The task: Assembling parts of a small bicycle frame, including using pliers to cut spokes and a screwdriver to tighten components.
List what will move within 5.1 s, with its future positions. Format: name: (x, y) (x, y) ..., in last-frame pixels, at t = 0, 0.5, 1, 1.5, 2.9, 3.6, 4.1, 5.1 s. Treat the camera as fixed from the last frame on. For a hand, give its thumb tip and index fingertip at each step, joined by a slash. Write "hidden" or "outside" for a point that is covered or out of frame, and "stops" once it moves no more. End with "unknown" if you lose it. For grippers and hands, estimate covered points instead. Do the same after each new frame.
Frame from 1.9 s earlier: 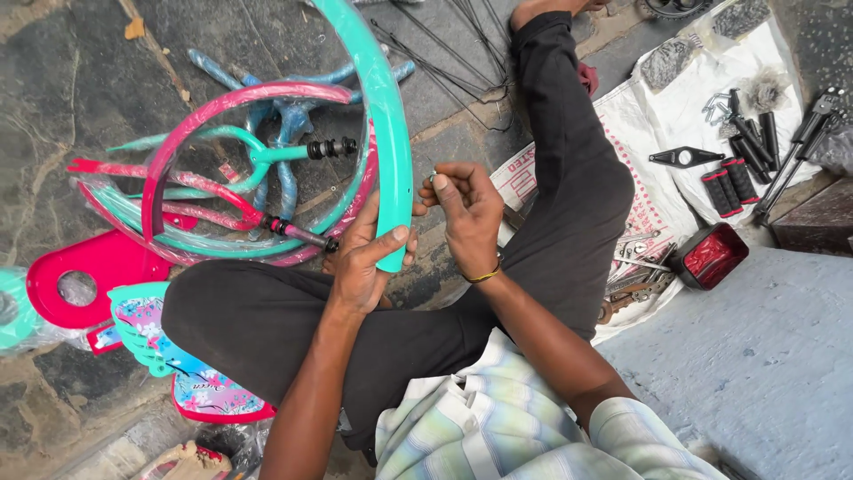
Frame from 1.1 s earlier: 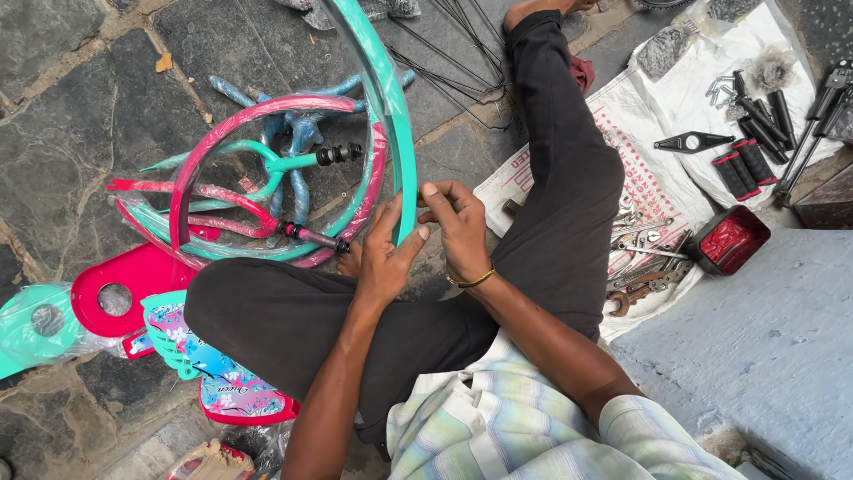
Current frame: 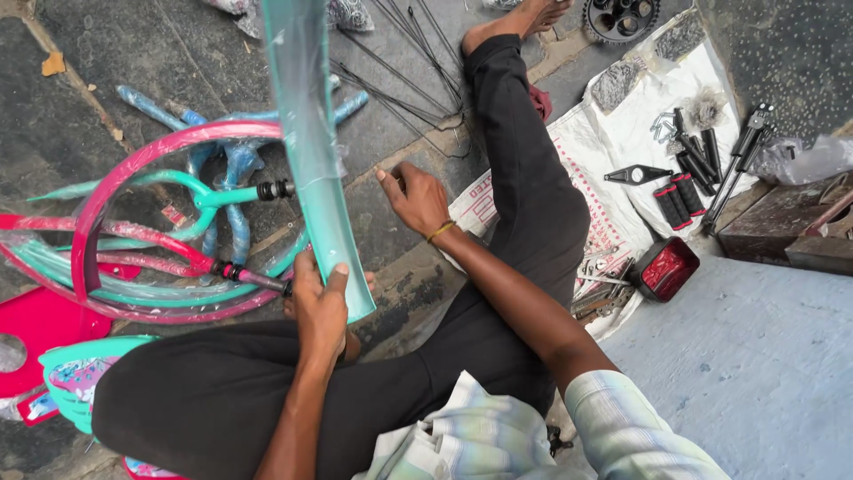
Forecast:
teal plastic-wrapped mudguard: (307, 127) (219, 116) (263, 88) (394, 185) (543, 234) (544, 238) (520, 233) (357, 207)
black wire mudguard stay with looped ends: hidden (410, 81) (545, 175) (525, 294) (609, 392) (583, 368) (565, 370) (445, 343)
small silver bolt: hidden hidden hidden (377, 281) hidden hidden hidden (377, 365)
left hand: (341, 264)/(335, 248) (319, 283)/(302, 272) (331, 265)/(310, 244) (394, 307)/(377, 279) (469, 389)/(469, 365) (468, 370)/(461, 368) (468, 376)/(462, 369) (391, 374)/(387, 358)
right hand: (386, 181)/(398, 185) (441, 93)/(448, 83) (567, 141)/(555, 149) (554, 383)/(564, 294) (511, 378)/(495, 379) (495, 390)/(490, 382) (483, 405)/(482, 409) (418, 204)/(410, 192)

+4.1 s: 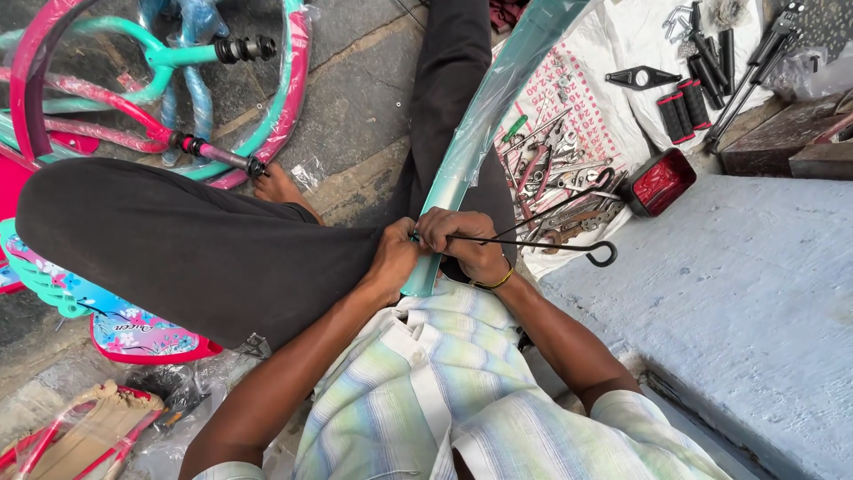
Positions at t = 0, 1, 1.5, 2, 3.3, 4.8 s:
teal plastic-wrapped mudguard: (496, 96) (331, 46) (337, 37) (367, 33) (550, 95) (497, 111)
black wire mudguard stay with looped ends: (526, 231) (410, 198) (436, 178) (463, 171) (588, 208) (566, 206)
left hand: (433, 243)/(428, 239) (354, 222)/(352, 213) (341, 217)/(338, 211) (361, 208)/(357, 208) (461, 233)/(460, 229) (451, 228)/(449, 222)
right hand: (441, 251)/(439, 251) (403, 99)/(396, 88) (375, 110)/(378, 103) (394, 81)/(395, 64) (465, 230)/(456, 222) (462, 232)/(442, 219)

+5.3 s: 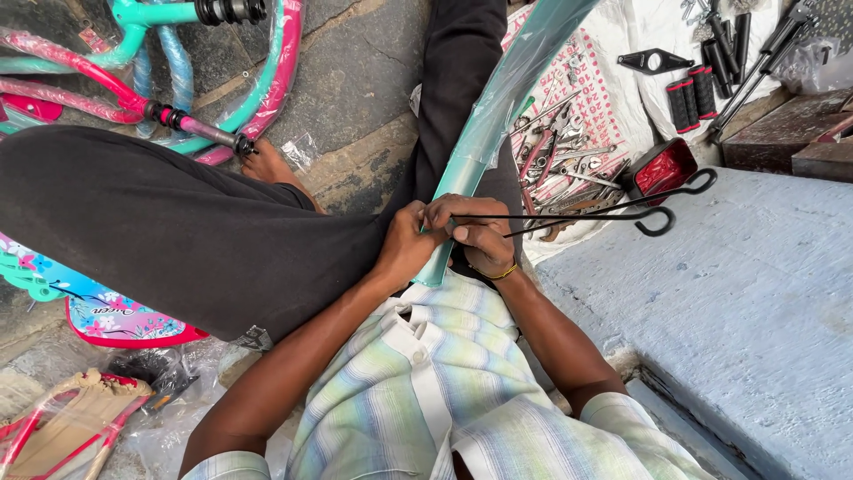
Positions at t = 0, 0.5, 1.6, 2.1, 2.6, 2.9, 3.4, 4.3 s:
teal plastic-wrapped mudguard: (501, 96) (494, 94) (461, 84) (450, 91) (404, 111) (392, 121) (365, 126) (376, 71)
black wire mudguard stay with looped ends: (566, 217) (558, 215) (523, 160) (487, 142) (442, 152) (428, 142) (402, 153) (313, 159)
left hand: (450, 227)/(439, 224) (444, 220)/(437, 225) (428, 226)/(435, 226) (415, 226)/(424, 230) (396, 243)/(402, 247) (401, 260)/(403, 256) (390, 303)/(408, 277) (370, 241)/(341, 246)
right hand: (466, 236)/(440, 224) (461, 235)/(435, 220) (475, 243)/(416, 181) (455, 230)/(399, 216) (423, 250)/(369, 238) (419, 243)/(367, 232) (419, 223)/(361, 230) (553, 136)/(543, 125)

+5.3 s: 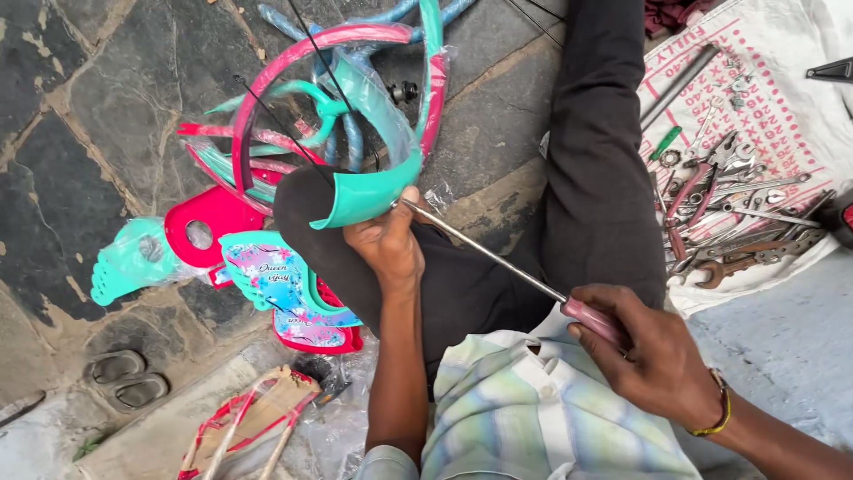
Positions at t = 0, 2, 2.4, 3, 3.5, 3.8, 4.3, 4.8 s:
teal plastic-wrapped mudguard: (386, 127) (371, 146) (367, 143) (378, 135) stops
black wire mudguard stay with looped ends: (313, 107) (304, 133) stops
long screwdriver with pink handle: (513, 269) (513, 313) (509, 308) (512, 310) (530, 313) (522, 315) (526, 314) (519, 319)
small silver bolt: (397, 201) (400, 227) (398, 224) (403, 222) (405, 217) (405, 223) stops
left hand: (410, 193)/(394, 186) (416, 213)/(398, 210) (411, 211)/(389, 205) (417, 212)/(398, 201) (418, 212)/(394, 204) (419, 216)/(394, 209) (421, 216)/(400, 216) (415, 221)/(391, 215)
right hand: (584, 325)/(595, 279) (581, 381)/(587, 362) (574, 377)/(582, 349) (574, 380)/(580, 356) (589, 400)/(600, 366) (589, 397)/(597, 367) (598, 387)/(601, 363) (577, 390)/(593, 357)

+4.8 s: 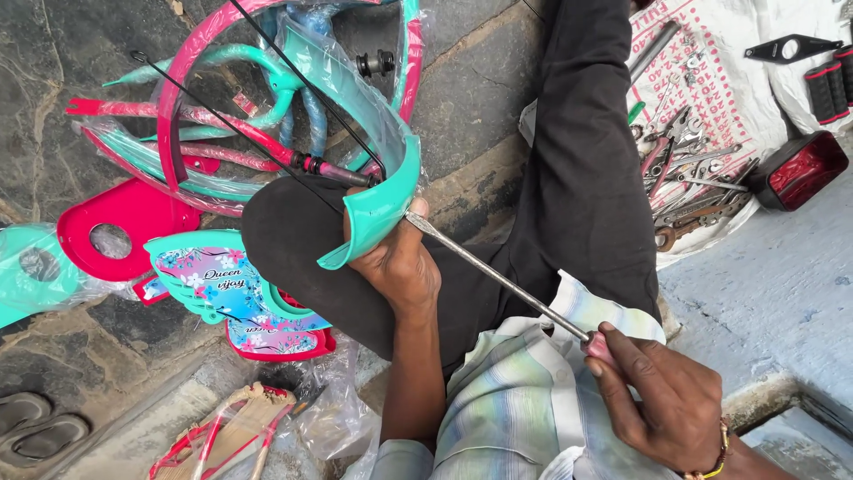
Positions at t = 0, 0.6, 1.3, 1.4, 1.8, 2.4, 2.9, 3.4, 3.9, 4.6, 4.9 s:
teal plastic-wrapped mudguard: (371, 113) (368, 116) (375, 107) (376, 105) (378, 105) (371, 107) (372, 107) (374, 104) (378, 108) (379, 98) (375, 108)
small silver bolt: (407, 213) (398, 208) (405, 197) (404, 197) (404, 201) (401, 196) (402, 195) (401, 197) (403, 198) (397, 192) (398, 201)
left hand: (419, 205)/(394, 200) (407, 203)/(389, 188) (416, 189)/(397, 175) (417, 192)/(396, 175) (415, 195)/(396, 181) stops
right hand: (594, 358)/(605, 324) (599, 355)/(593, 335) (612, 334)/(590, 346) (603, 355)/(591, 348) (588, 355)/(600, 326) (582, 358)/(589, 330) (596, 371)/(591, 343) (587, 367)/(596, 330) (594, 370)/(603, 326) (603, 367)/(594, 344) (601, 374)/(599, 341)

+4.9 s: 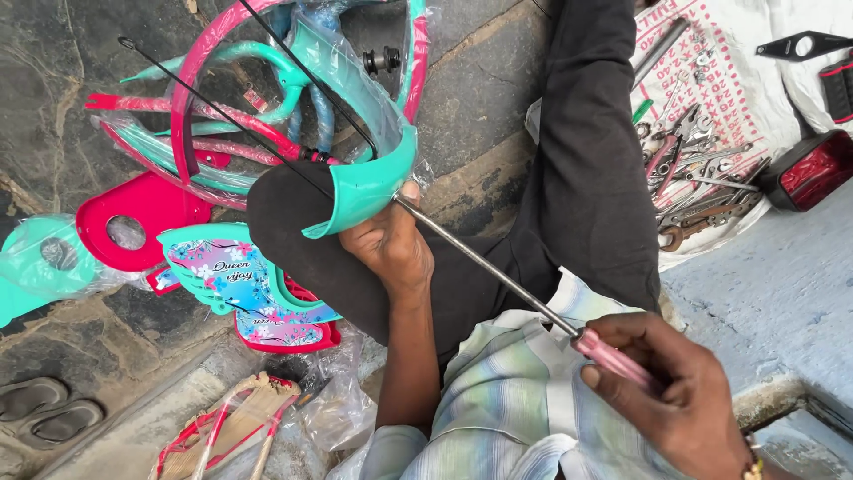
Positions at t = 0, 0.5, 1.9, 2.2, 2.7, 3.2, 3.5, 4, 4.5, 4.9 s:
teal plastic-wrapped mudguard: (373, 104) (378, 99) (368, 126) (374, 164) (527, 90) (562, 70) (566, 64) outside outside outside
black wire mudguard stay with looped ends: (273, 100) (280, 102) (235, 110) (288, 201) (469, 227) (530, 290) (527, 268) (347, 181) outside outside
long screwdriver with pink handle: (520, 291) (512, 298) (496, 233) (440, 148) (410, 134) stops
small silver bolt: (396, 196) (392, 195) (367, 228) (408, 224) (469, 219) (481, 222) (479, 220) hidden hidden hidden
left hand: (409, 187)/(389, 177) (408, 187)/(383, 172) (376, 228)/(356, 213) (417, 295)/(403, 301) (487, 276)/(397, 211) (524, 260)/(457, 217) (526, 253)/(456, 217) (510, 224)/(461, 186) (365, 2)/outside outside
right hand: (595, 367)/(594, 336) (589, 376)/(595, 333) (574, 267)/(556, 257) (459, 166)/(443, 179) (502, 111)/(484, 71) (525, 118)/(503, 112) (530, 112)/(507, 109) (479, 185)/(473, 182) outside outside

